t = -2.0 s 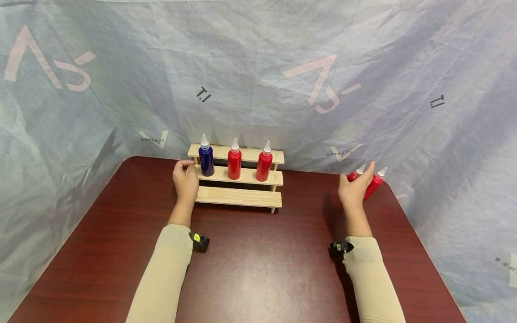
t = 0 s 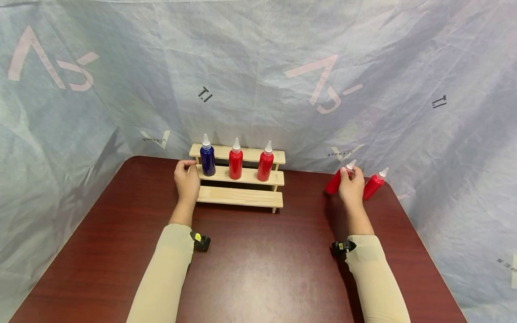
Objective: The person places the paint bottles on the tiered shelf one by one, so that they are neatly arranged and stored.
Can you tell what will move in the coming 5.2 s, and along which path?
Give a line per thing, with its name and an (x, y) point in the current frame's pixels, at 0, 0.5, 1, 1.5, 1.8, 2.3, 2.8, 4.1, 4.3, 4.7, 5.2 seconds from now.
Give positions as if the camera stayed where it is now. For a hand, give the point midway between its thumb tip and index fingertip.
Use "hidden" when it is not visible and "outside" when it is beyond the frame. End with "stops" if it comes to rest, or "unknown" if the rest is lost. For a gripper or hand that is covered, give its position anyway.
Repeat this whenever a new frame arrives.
red paint bottle with white nozzle: (338, 179) (328, 179) (323, 179) (318, 179) (313, 180) (306, 183) (301, 185) (282, 188) (281, 188) (276, 188) (270, 188)
right hand: (349, 166) (336, 166) (330, 166) (326, 165) (321, 166) (313, 169) (306, 172) (290, 175) (287, 175) (283, 177) (275, 178)

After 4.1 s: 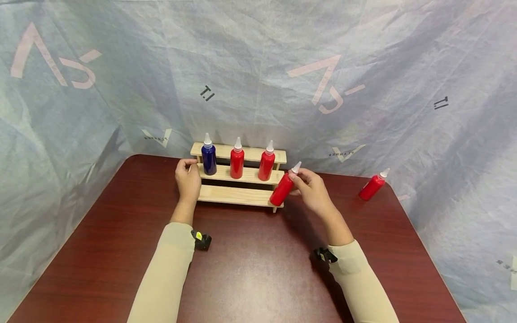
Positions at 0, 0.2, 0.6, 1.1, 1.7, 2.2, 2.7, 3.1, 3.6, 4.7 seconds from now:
red paint bottle with white nozzle: (284, 188) (282, 188) (277, 187) (271, 188) (268, 188) stops
right hand: (291, 175) (289, 175) (284, 177) (276, 178) (273, 179) (269, 178) (269, 178) (269, 179) (269, 180) (280, 174)

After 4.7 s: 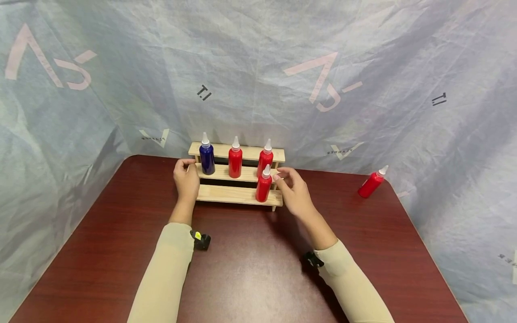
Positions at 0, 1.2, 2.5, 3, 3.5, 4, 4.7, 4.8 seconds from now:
right hand: (278, 173) (307, 163) (333, 159) (347, 158) (360, 158) (366, 161) (368, 166) (368, 166)

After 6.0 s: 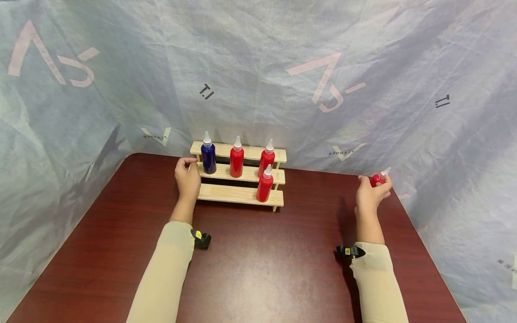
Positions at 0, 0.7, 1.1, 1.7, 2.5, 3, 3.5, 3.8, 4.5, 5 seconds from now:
red paint bottle with white nozzle: (377, 181) (377, 182) (377, 182) (376, 183) (371, 185) (363, 182) (353, 180) (349, 179) (339, 177) (332, 177)
right hand: (377, 174) (383, 176) (383, 177) (382, 178) (379, 176) (373, 172) (364, 170) (359, 169) (348, 167) (342, 166)

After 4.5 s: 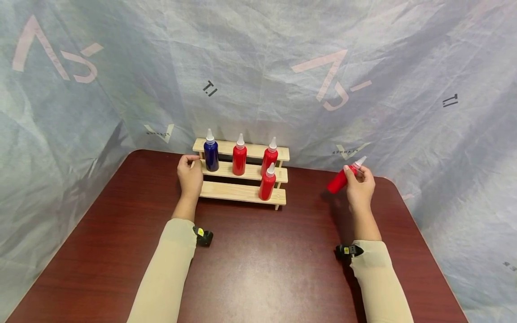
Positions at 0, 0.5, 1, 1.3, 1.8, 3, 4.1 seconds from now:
red paint bottle with white nozzle: (343, 177) (337, 177) (333, 177) (331, 178) (326, 179) (317, 180) (304, 185)
right hand: (352, 166) (345, 165) (341, 165) (338, 165) (333, 166) (322, 167) (310, 171)

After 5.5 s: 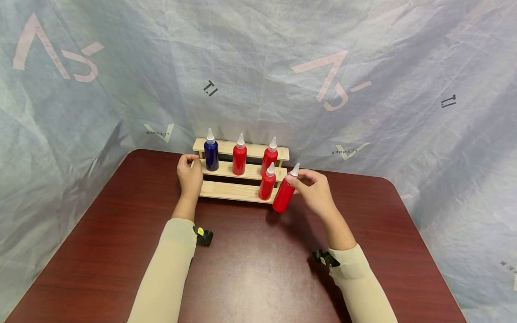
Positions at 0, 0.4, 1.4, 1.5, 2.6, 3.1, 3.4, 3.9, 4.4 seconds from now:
red paint bottle with white nozzle: (285, 192) (281, 195) (271, 198) (269, 199) (250, 195) (247, 192) (245, 190) (242, 186) (238, 184)
right hand: (291, 178) (286, 181) (274, 185) (272, 186) (253, 190) (248, 187) (246, 184) (243, 178) (239, 175)

